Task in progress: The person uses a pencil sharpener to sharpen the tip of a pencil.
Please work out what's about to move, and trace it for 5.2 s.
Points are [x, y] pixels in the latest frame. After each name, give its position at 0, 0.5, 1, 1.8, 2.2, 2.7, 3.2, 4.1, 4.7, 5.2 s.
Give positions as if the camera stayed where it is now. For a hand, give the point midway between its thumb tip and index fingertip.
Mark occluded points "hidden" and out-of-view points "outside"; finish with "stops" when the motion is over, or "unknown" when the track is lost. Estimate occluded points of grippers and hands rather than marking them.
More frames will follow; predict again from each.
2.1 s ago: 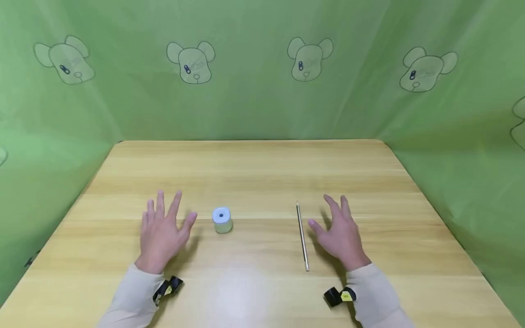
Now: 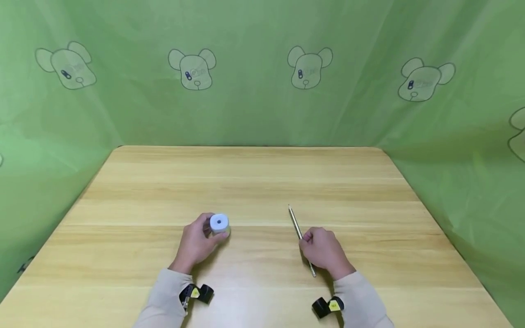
green pencil sharpener with light blue cap: [220, 225] [219, 223] [218, 223] [228, 234] [233, 243] stops
dark striped pencil: [302, 241] [300, 226] [292, 222] [274, 234] [273, 241] stops
left hand: [235, 225] [234, 222] [237, 222] [250, 234] [256, 242] stops
right hand: [314, 241] [315, 227] [310, 223] [297, 235] [296, 241] [299, 240] [299, 241] [293, 244] [293, 237] [291, 237]

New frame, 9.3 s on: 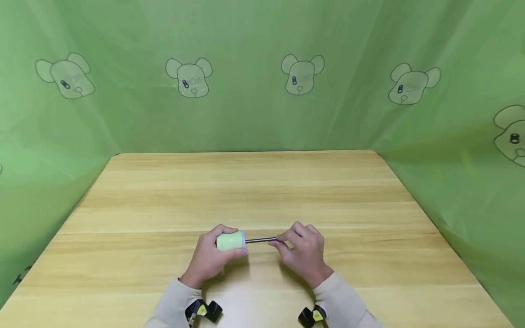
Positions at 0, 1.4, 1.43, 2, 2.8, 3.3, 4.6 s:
green pencil sharpener with light blue cap: [231, 241] [230, 239] [230, 239] [237, 246] [232, 241] [241, 250] [232, 242]
dark striped pencil: [271, 240] [269, 237] [270, 237] [276, 245] [270, 237] [278, 250] [269, 241]

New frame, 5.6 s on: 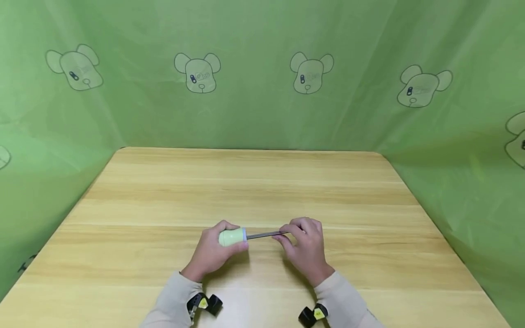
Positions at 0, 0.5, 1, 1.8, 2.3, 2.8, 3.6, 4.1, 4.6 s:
dark striped pencil: [271, 234] [271, 237] [277, 246] [271, 237] [276, 245] [269, 232] [270, 239] [270, 232] [266, 235]
right hand: [288, 232] [288, 237] [292, 249] [287, 237] [291, 248] [285, 230] [284, 239] [283, 231] [282, 233]

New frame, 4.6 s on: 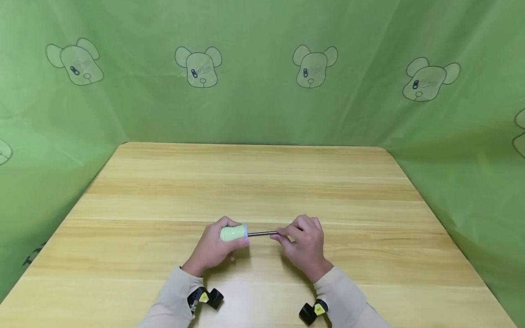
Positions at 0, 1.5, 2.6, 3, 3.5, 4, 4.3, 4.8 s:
green pencil sharpener with light blue cap: [234, 233] [236, 234] [239, 238] [238, 233] [240, 236] [243, 240] [241, 236] [239, 235]
dark striped pencil: [271, 233] [274, 233] [275, 239] [273, 230] [275, 235] [278, 243] [276, 234] [275, 234]
right hand: [287, 231] [291, 232] [285, 240] [284, 231] [286, 235] [285, 244] [283, 234] [285, 233]

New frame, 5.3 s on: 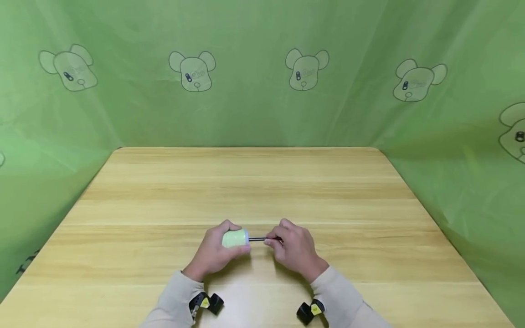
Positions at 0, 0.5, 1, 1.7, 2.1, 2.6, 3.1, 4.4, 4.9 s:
right hand: [279, 240] [278, 233] [281, 236] [284, 242] [283, 236] [283, 242] [283, 226] [281, 230] [280, 230]

